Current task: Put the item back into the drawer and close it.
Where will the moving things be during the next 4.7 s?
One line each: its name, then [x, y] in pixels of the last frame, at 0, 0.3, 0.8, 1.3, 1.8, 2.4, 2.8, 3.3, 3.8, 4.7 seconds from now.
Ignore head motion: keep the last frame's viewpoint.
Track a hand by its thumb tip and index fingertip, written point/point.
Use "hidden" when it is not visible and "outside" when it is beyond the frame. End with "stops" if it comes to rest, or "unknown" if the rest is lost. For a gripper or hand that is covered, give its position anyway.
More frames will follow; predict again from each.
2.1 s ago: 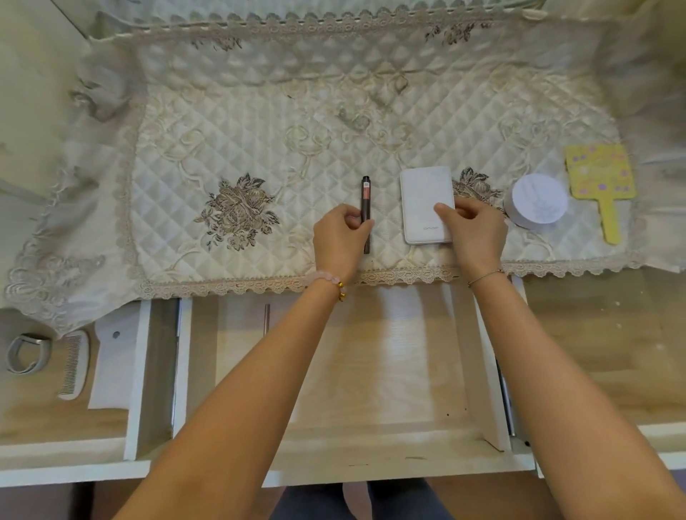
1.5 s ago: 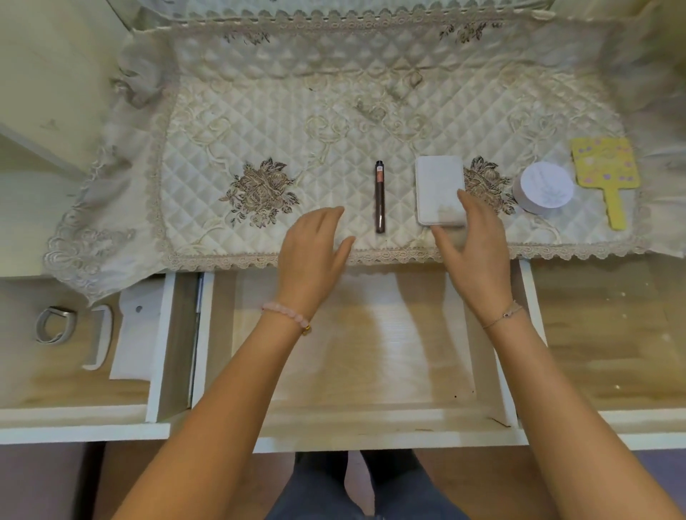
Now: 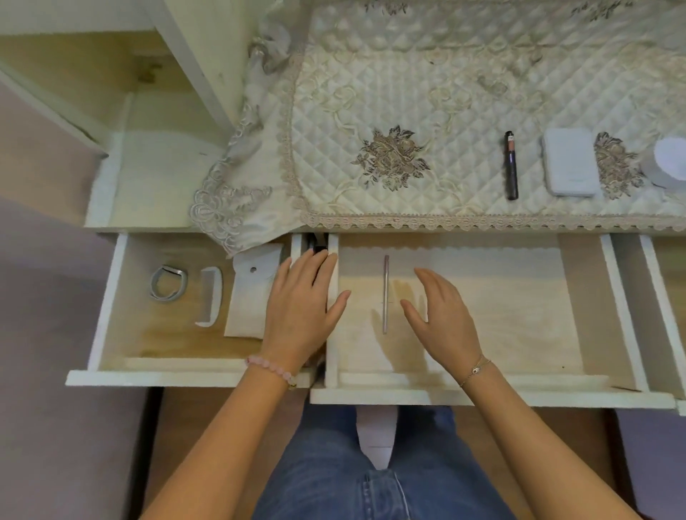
thin silver makeup pencil: [386, 294] [386, 294] [387, 292] [386, 293] [351, 285] [333, 282] [335, 279] [328, 275] [384, 258] [456, 154]
beige snap pouch: [250, 292] [250, 292] [250, 292] [250, 292] [250, 292] [261, 295] [257, 296] [246, 300] [310, 280] [398, 147]
left hand: [344, 287]/[327, 258] [308, 286]/[298, 260] [306, 295]/[294, 270] [294, 296]/[282, 273] [238, 306]/[226, 291] [256, 308]/[231, 295] [244, 308]/[236, 301] [229, 320]/[222, 310] [287, 299]/[283, 285] [385, 162]/[374, 158]
right hand: [404, 300]/[417, 271] [385, 298]/[400, 272] [378, 298]/[391, 295] [386, 299]/[384, 298] [347, 294]/[344, 293] [329, 287]/[325, 286] [331, 287]/[329, 286] [326, 284]/[322, 282] [381, 269]/[379, 268] [458, 155]/[456, 155]

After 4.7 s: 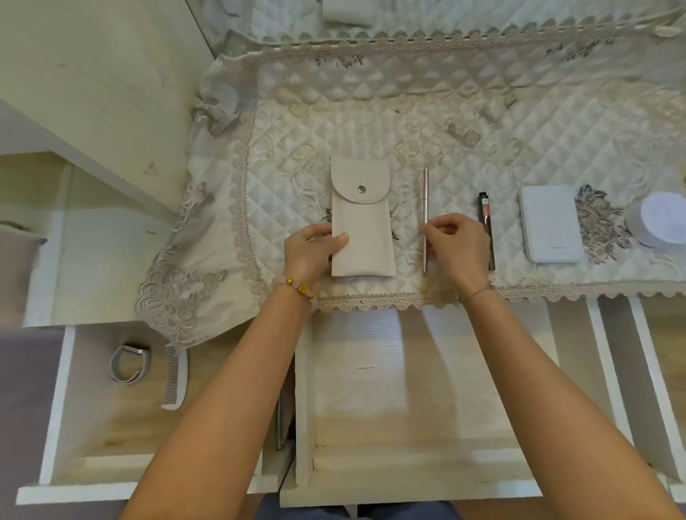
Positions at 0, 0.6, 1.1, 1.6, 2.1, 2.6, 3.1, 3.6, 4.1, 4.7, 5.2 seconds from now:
white comb: [175, 376] [175, 376] [175, 376] [175, 376] [175, 376] [175, 376] [172, 375] [182, 371] [194, 372] stops
gray smart watch: [130, 363] [130, 363] [130, 363] [130, 363] [130, 363] [130, 363] [130, 363] [130, 363] [126, 365] [136, 361] [147, 362]
left hand: [346, 239]/[336, 231] [349, 245]/[338, 234] [333, 294]/[313, 263] [246, 380]/[224, 343] [112, 420]/[103, 383] [85, 423]/[89, 389] [119, 409]/[118, 378] [126, 401]/[123, 376] [131, 382]/[129, 383] [139, 371]/[144, 382] [145, 379]/[131, 382]
right hand: [426, 225]/[425, 224] [425, 234]/[427, 235] [401, 286]/[413, 255] [318, 371]/[330, 329] [184, 408]/[203, 364] [151, 415]/[169, 378] [160, 386]/[194, 365] [167, 381]/[191, 372] [187, 382]/[202, 377] stops

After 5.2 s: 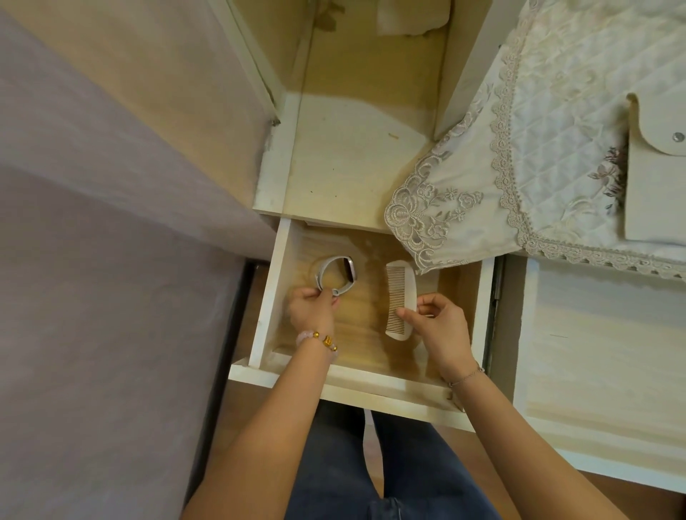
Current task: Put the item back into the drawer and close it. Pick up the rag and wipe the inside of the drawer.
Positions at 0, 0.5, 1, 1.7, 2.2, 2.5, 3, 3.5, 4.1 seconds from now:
white comb: [401, 300] [409, 316] [470, 317] [588, 181] [569, 173] [575, 172] [571, 177] stops
gray smart watch: [336, 276] [340, 296] [382, 271] [510, 155] [514, 160] stops
left hand: [332, 292]/[324, 291] [334, 310]/[324, 301] [367, 292]/[367, 283] [497, 168]/[496, 169] [508, 170]/[498, 172] [501, 169]/[482, 170] [493, 200]/[485, 152] [440, 245]/[412, 184] [60, 326]/[19, 246]
right hand: [397, 308]/[410, 303] [406, 328]/[419, 324] [469, 326]/[480, 320] [587, 185]/[605, 182] [582, 178]/[584, 170] [590, 184]/[611, 164] [618, 219]/[660, 177] [579, 269]/[624, 215] [163, 319]/[194, 215]

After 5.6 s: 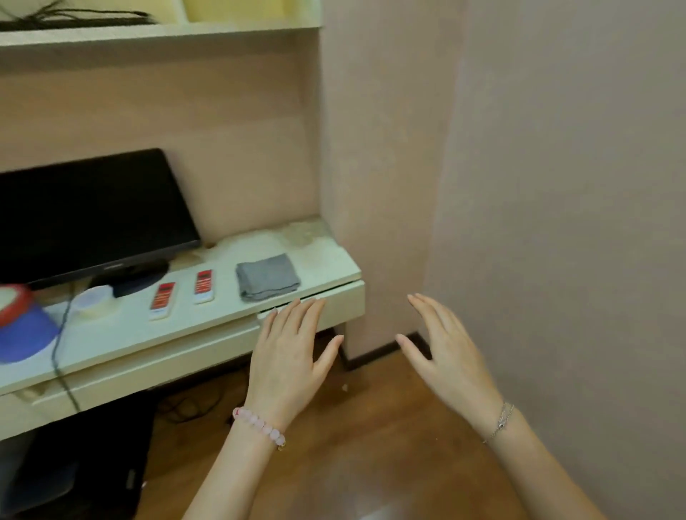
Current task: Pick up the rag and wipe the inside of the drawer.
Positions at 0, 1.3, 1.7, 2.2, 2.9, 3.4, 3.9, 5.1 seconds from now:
gray rag: [267, 277] [267, 277] [267, 277] [268, 277] [342, 226] [437, 293] outside hidden
left hand: [338, 334]/[318, 305] [256, 247]/[243, 246] [249, 243]/[238, 243] [238, 246]/[231, 251] [301, 216]/[301, 208] [392, 259]/[403, 244] [512, 420]/[547, 405] unknown
right hand: [397, 330]/[406, 289] [289, 244]/[288, 232] [287, 263]/[295, 261] [276, 266]/[281, 271] [347, 217]/[347, 218] [450, 286]/[454, 282] outside unknown

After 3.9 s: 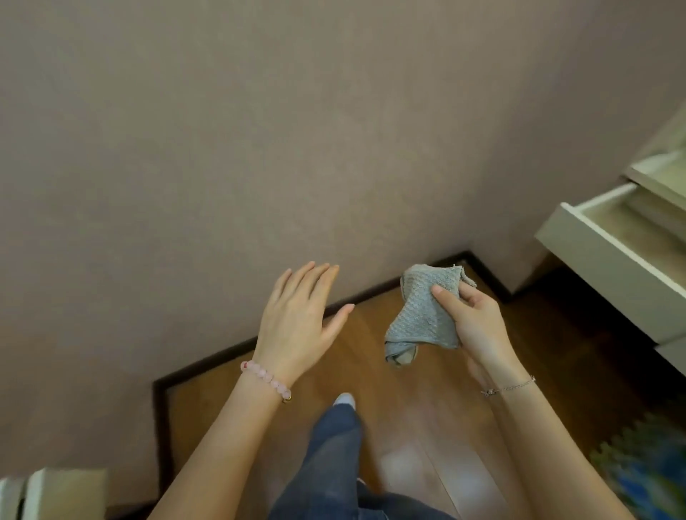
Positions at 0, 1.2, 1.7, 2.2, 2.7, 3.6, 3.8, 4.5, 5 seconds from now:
gray rag: [427, 311] [646, 244] outside [680, 228] [633, 253] [621, 248] [629, 245] [640, 236] [616, 221]
left hand: [349, 303]/[332, 270] [605, 209]/[600, 201] [631, 192]/[624, 190] [622, 202]/[627, 185] [624, 200]/[628, 184] [618, 197]/[623, 186] stops
right hand: [434, 287]/[427, 279] [673, 230]/[669, 229] outside outside [660, 252]/[672, 261] [621, 245]/[634, 244] [650, 240]/[651, 241] [636, 232]/[645, 233] [613, 221]/[622, 213]

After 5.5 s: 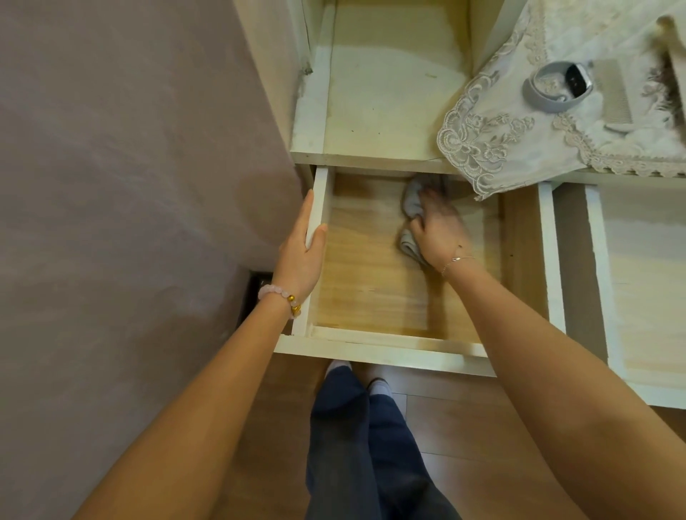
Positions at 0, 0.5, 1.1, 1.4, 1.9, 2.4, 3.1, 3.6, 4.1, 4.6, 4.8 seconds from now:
gray rag: [418, 214] [464, 234] [347, 224] [349, 243] [465, 259] [415, 275] [378, 302] [438, 295] [443, 282] [444, 258] [451, 269]
right hand: [415, 216]/[421, 190] [463, 236]/[470, 215] [329, 247]/[337, 216] [344, 262]/[338, 235] [457, 274]/[457, 241] [411, 290]/[400, 260] [396, 315]/[370, 309] [458, 304]/[434, 295] [443, 280]/[431, 260] [438, 272]/[440, 237] [440, 263]/[451, 232]

